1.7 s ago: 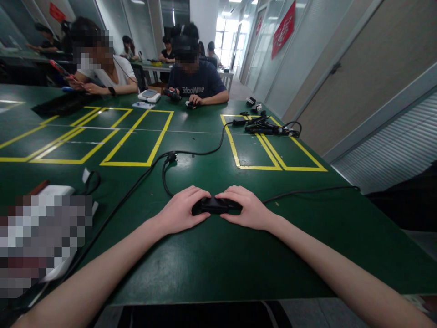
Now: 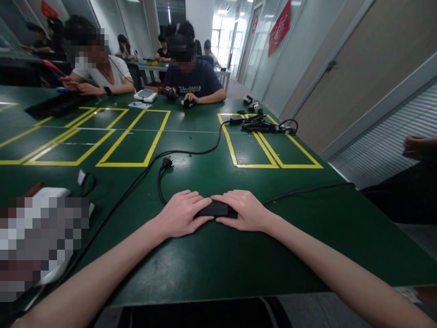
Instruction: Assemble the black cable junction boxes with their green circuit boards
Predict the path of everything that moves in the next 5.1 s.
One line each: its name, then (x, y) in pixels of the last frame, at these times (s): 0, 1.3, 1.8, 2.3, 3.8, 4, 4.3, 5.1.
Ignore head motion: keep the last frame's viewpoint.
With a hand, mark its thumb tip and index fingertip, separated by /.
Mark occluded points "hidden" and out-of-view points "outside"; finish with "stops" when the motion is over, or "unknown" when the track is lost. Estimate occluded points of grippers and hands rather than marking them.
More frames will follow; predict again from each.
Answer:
black junction box lid: (216, 208) (220, 210) (248, 167) (313, 147) hidden (310, 161) hidden hidden
black junction box base: (216, 214) (220, 216) (247, 172) (312, 152) hidden (303, 168) (300, 165) (277, 166)
green circuit board with black power cord: hidden hidden hidden hidden hidden (305, 165) (303, 162) (285, 164)
left hand: (212, 215)/(210, 206) (206, 214)/(213, 206) (210, 208)/(221, 189) (209, 210)/(215, 200) (208, 212)/(214, 205) stops
right hand: (215, 218)/(211, 203) (216, 225)/(220, 214) (250, 177)/(255, 173) (307, 153)/(319, 154) unknown

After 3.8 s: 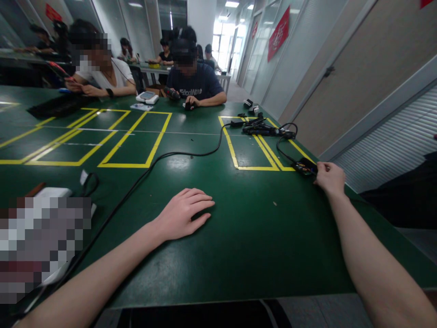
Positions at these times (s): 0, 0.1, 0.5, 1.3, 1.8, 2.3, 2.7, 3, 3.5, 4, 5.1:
black junction box lid: hidden (310, 164) hidden hidden (216, 201) (217, 193) (212, 192) (210, 191) (209, 187) stops
black junction box base: hidden (303, 170) (300, 168) (278, 169) (218, 223) (221, 227) (221, 224) (221, 224) (217, 221) stops
green circuit board with black power cord: hidden (305, 168) (303, 165) (286, 167) (221, 213) (219, 207) (218, 209) (216, 205) (215, 203) stops
left hand: (209, 214)/(215, 206) (210, 214)/(215, 206) (210, 214)/(215, 206) (211, 215)/(216, 208) (215, 220)/(219, 199) (213, 221)/(218, 195) (206, 206)/(209, 204) (205, 204)/(205, 204) (204, 203)/(206, 193) (205, 212)/(208, 193) (204, 217)/(207, 194)

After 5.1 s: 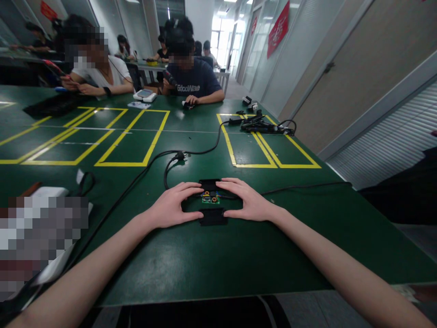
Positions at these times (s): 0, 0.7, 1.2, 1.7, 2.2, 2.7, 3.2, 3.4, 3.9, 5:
green circuit board with black power cord: (211, 198) (212, 197) (212, 197) (212, 195) (212, 208) stops
left hand: (202, 215)/(205, 192) (201, 212)/(204, 193) (201, 208)/(204, 192) (197, 198)/(201, 192) (193, 203)/(195, 205) (194, 205)/(194, 206) (196, 205)/(197, 207) (196, 206)/(196, 208) (197, 205)/(194, 212) (204, 214)/(205, 194)
right hand: (223, 215)/(214, 185) (226, 201)/(223, 197) (228, 195)/(221, 194) (229, 194)/(223, 193) (230, 204)/(225, 204) (228, 204)/(224, 203) (227, 209)/(225, 204) (226, 210)/(227, 206) (228, 207)/(229, 210) (222, 194)/(219, 189)

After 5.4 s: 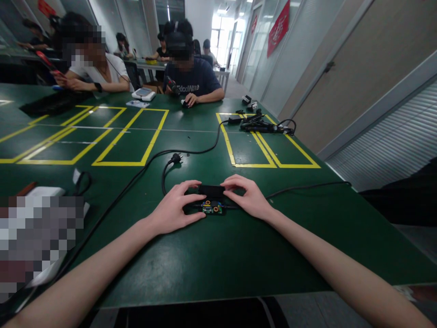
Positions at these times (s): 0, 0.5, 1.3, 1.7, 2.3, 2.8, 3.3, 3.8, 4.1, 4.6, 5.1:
black junction box lid: (212, 191) (212, 193) (213, 198) (213, 204) (211, 202) (210, 209) (211, 214) (212, 214) (214, 216) (215, 215) (218, 210)
black junction box base: (214, 212) (214, 213) (214, 213) (214, 212) (212, 210) (211, 214) (211, 219) (212, 220) (214, 222) (215, 222) (218, 217)
left hand: (201, 214)/(205, 199) (202, 214)/(206, 199) (202, 214)/(195, 201) (202, 215)/(203, 202) (203, 212)/(200, 204) (208, 217)/(197, 214) (211, 220)/(211, 206) (211, 219)/(205, 213) (211, 221)/(207, 213) (207, 220)/(208, 210) (205, 210)/(215, 195)
right hand: (223, 192)/(219, 189) (225, 193)/(221, 189) (224, 197)/(221, 195) (223, 201)/(220, 202) (218, 213)/(210, 201) (216, 217)/(213, 208) (213, 224)/(217, 210) (214, 221)/(214, 210) (215, 224)/(215, 214) (216, 228)/(212, 211) (216, 221)/(219, 214)

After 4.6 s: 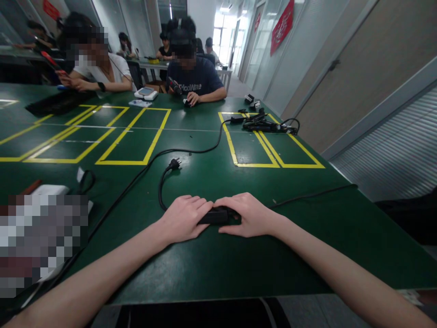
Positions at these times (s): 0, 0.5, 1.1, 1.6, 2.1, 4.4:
black junction box lid: (217, 214) (220, 210) (297, 142) (315, 150) (311, 157) hidden
black junction box base: (217, 221) (220, 216) (294, 147) (313, 155) (309, 161) hidden
left hand: (209, 220)/(210, 210) (208, 210)/(218, 194) (208, 209)/(216, 201) (207, 212)/(214, 205) (207, 213)/(214, 207) (208, 215)/(213, 212)
right hand: (218, 228)/(214, 211) (218, 220)/(221, 213) (295, 152)/(306, 151) (314, 157)/(325, 156) (307, 163)/(316, 160) unknown

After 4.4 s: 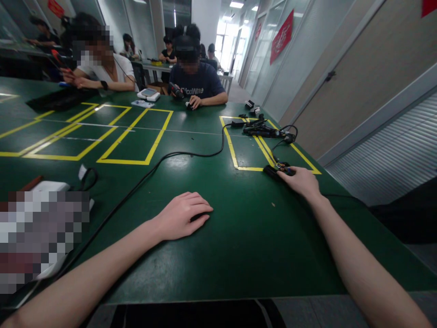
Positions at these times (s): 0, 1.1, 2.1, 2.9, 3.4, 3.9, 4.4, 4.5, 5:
black junction box lid: hidden (213, 198) (210, 191) (208, 188) stops
black junction box base: hidden (220, 235) (216, 218) (214, 213) stops
green circuit board with black power cord: hidden (214, 214) (214, 204) (212, 199) (212, 198) (211, 196) (212, 204) stops
left hand: (208, 216)/(213, 214) (211, 224)/(216, 196) (201, 203)/(210, 200) (198, 200)/(201, 193) (198, 199)/(203, 192) (196, 198)/(198, 197) (195, 204)/(197, 203) (195, 206)/(197, 205) (196, 208)/(198, 208)

